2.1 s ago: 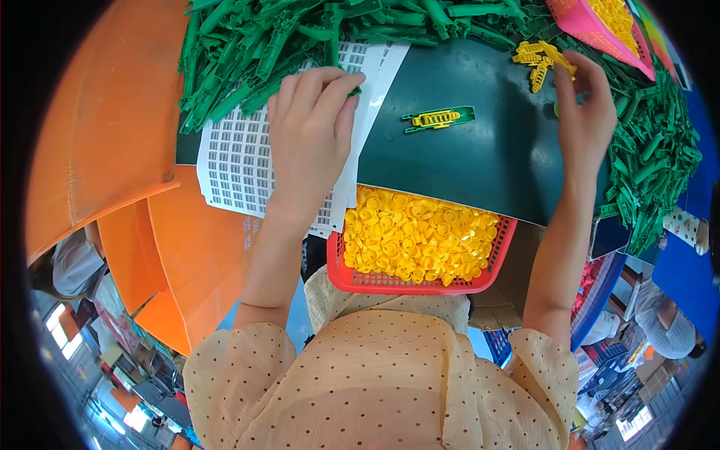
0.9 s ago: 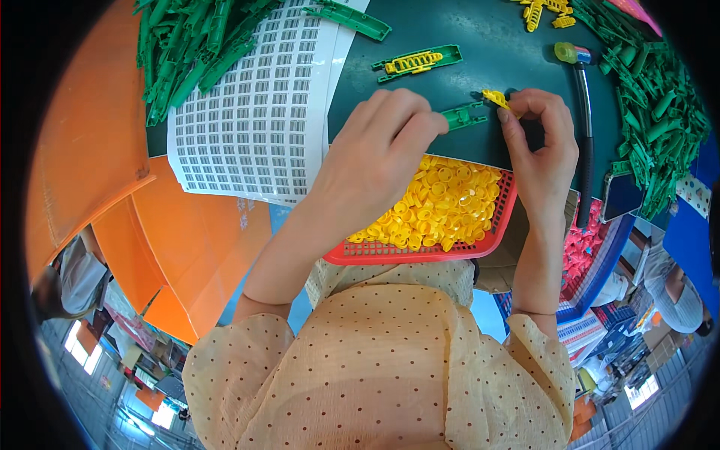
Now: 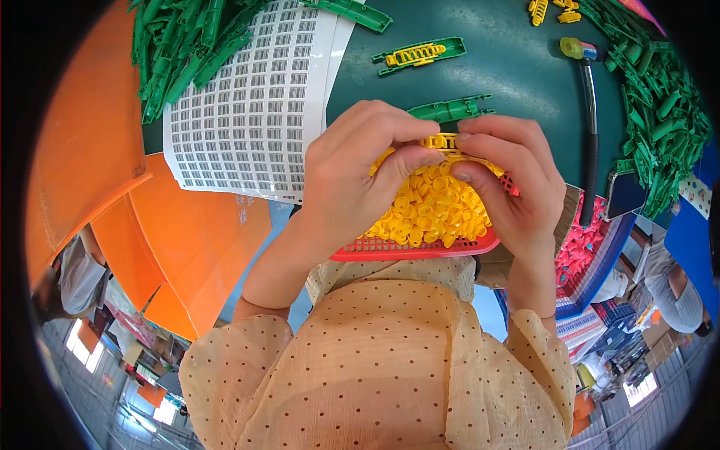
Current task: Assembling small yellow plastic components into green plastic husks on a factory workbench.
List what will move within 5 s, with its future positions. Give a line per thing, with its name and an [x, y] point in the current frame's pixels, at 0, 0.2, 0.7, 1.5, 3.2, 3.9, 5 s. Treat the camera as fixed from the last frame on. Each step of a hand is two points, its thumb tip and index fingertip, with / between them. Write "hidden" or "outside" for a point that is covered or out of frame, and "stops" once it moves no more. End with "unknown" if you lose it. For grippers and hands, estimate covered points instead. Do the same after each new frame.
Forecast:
green plastic husk: [450, 109] [450, 109] [477, 116] [450, 119] [439, 85] [439, 121] [459, 96]
yellow ribbed plastic insert: [446, 143] [443, 135] [515, 100] [458, 118] [444, 82] [439, 124] [454, 94]
left hand: [426, 158]/[425, 134] [424, 152]/[429, 122] [439, 155]/[454, 129] [425, 127]/[439, 95] [406, 97]/[415, 68] [413, 128]/[435, 114] [417, 100]/[443, 71]
right hand: [453, 164]/[462, 143] [463, 153]/[463, 137] [522, 115]/[526, 101] [474, 136]/[471, 105] [471, 109]/[470, 84] [457, 136]/[455, 121] [509, 117]/[510, 104]

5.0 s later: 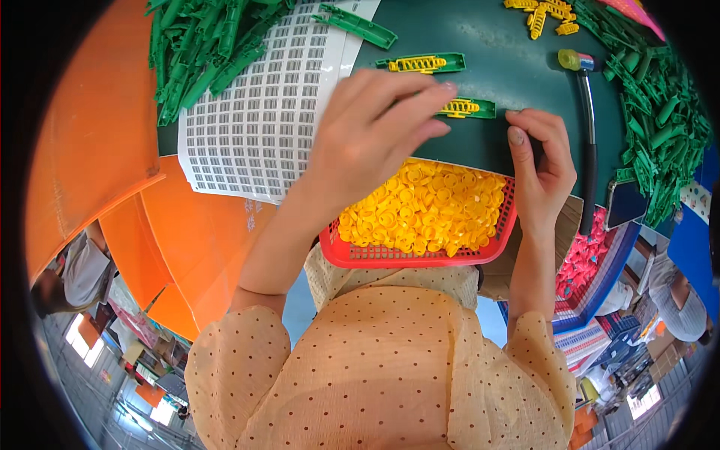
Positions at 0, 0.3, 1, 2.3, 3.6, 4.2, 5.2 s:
green plastic husk: [358, 26] [363, 36] [333, 76] [458, 138] [458, 138] [448, 143] [449, 140]
yellow ribbed plastic insert: [537, 21] [537, 21] [532, 68] [493, 154] [452, 176] [448, 140] [449, 141]
left hand: [419, 113]/[443, 85] [347, 41]/[363, 15] [351, 100]/[334, 70] [446, 176]/[451, 147] [424, 184]/[436, 164] [423, 151]/[428, 134] [422, 150]/[435, 138]
right hand: [508, 129]/[509, 116] [542, 75]/[542, 55] [527, 79]/[535, 70] [483, 178]/[518, 127] [462, 184]/[461, 157] [465, 153]/[459, 129] [464, 150]/[456, 128]

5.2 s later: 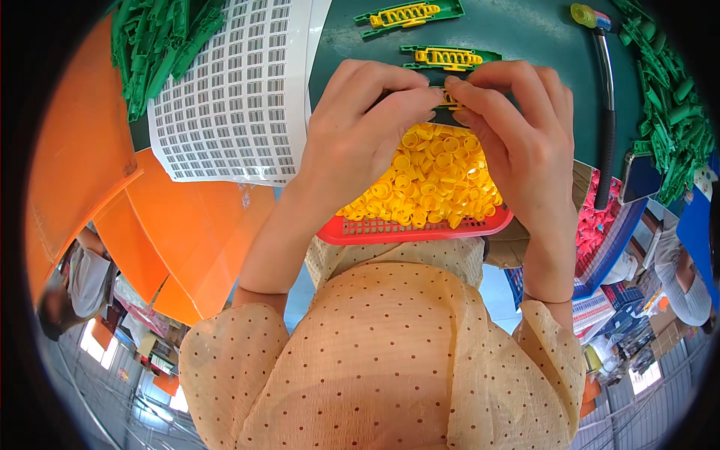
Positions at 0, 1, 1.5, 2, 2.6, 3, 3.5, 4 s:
green plastic husk: [448, 99] [460, 72] [461, 41] [448, 26] stops
yellow ribbed plastic insert: [449, 100] [464, 72] [457, 38] [442, 26] stops
green plastic husk: hidden hidden [214, 33] [347, 64] [453, 84] [441, 83] [477, 78] [472, 100]
yellow ribbed plastic insert: hidden hidden outside outside outside [554, 50] [544, 81] [549, 103]
left hand: [417, 111]/[431, 97] [421, 91]/[439, 74] [219, 50]/[213, 39] [326, 79]/[326, 70] [419, 97]/[426, 82] [403, 97]/[407, 69] [434, 123]/[474, 103] [453, 105]/[473, 79]
right hand: [467, 110]/[456, 85] [466, 87]/[472, 76] [505, 62]/[507, 43] outside [532, 12]/outside [530, 74]/[546, 42] [543, 93]/[554, 82] [536, 112]/[551, 72]

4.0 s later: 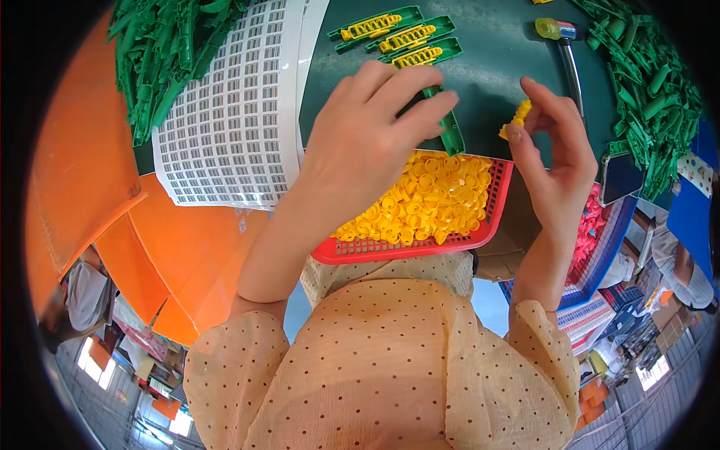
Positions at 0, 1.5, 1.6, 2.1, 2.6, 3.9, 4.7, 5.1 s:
green plastic husk: [447, 124] [441, 123] [441, 123] [440, 128] [448, 126] [446, 70] stops
yellow ribbed plastic insert: [516, 119] [443, 120] [446, 120] [440, 126] [447, 122] [441, 71] stops
green plastic husk: hidden hidden hidden hidden hidden [382, 127] [428, 114] [427, 114]
yellow ribbed plastic insert: hidden hidden hidden hidden hidden outside [507, 32] [462, 100]
left hand: [430, 129]/[445, 105] [419, 134]/[419, 109] [417, 134]/[417, 109] [416, 133]/[422, 115] [416, 132]/[426, 124] [338, 132]/[345, 117] [388, 119]/[390, 105] [419, 132]/[421, 108]
right hand: [508, 129]/[517, 89] [457, 134]/[450, 110] [458, 135]/[452, 111] [453, 139]/[448, 116] [454, 136]/[451, 113] [534, 59]/[538, 42] [504, 39]/[500, 15] [460, 128]/[466, 32]

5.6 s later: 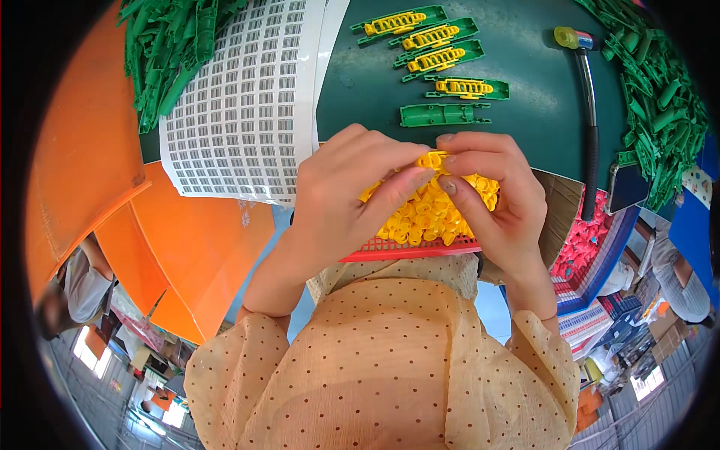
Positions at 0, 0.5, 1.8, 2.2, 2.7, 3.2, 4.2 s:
green plastic husk: [444, 115] [461, 126] [471, 124] [456, 125] [462, 125] [459, 125] [463, 129]
yellow ribbed plastic insert: [436, 161] [476, 140] [493, 117] [463, 124] [468, 124] [461, 123] [466, 129]
left hand: [420, 175]/[420, 155] [428, 157]/[432, 127] [441, 139]/[444, 109] [426, 136]/[431, 117] [427, 136]/[436, 115] [435, 134]/[444, 109] [432, 134]/[451, 127]
right hand: [442, 183]/[448, 166] [478, 160]/[487, 141] [502, 137]/[509, 124] [482, 141]/[477, 129] [477, 142]/[471, 131] [481, 139]/[478, 132] [477, 139]/[477, 122]

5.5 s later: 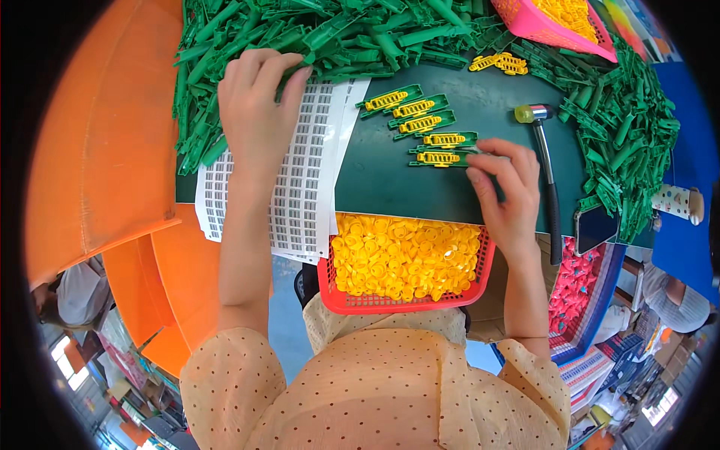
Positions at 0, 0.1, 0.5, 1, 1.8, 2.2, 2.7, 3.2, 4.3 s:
green plastic husk: [306, 60] [297, 62] [276, 92] [426, 195] [433, 201] [443, 200] [439, 198] stops
yellow ribbed plastic insert: [484, 63] [484, 63] [479, 69] [489, 105] [483, 190] [491, 189] [437, 215] [435, 199] [437, 200]
left hand: [307, 74]/[296, 56] [301, 75]/[290, 65] [287, 94]/[268, 90] [409, 213]/[419, 201] [411, 212]/[410, 196] [421, 214]/[423, 194] [422, 228]/[427, 206] [412, 209]/[420, 192] [416, 207]/[428, 201]
right hand: [475, 168]/[476, 157] [487, 148]/[486, 136] [482, 79]/[475, 61] [494, 110]/[488, 93] [491, 198]/[493, 183] [486, 200]/[494, 186] [446, 228]/[450, 211] [444, 213]/[446, 200] [445, 210]/[445, 193]

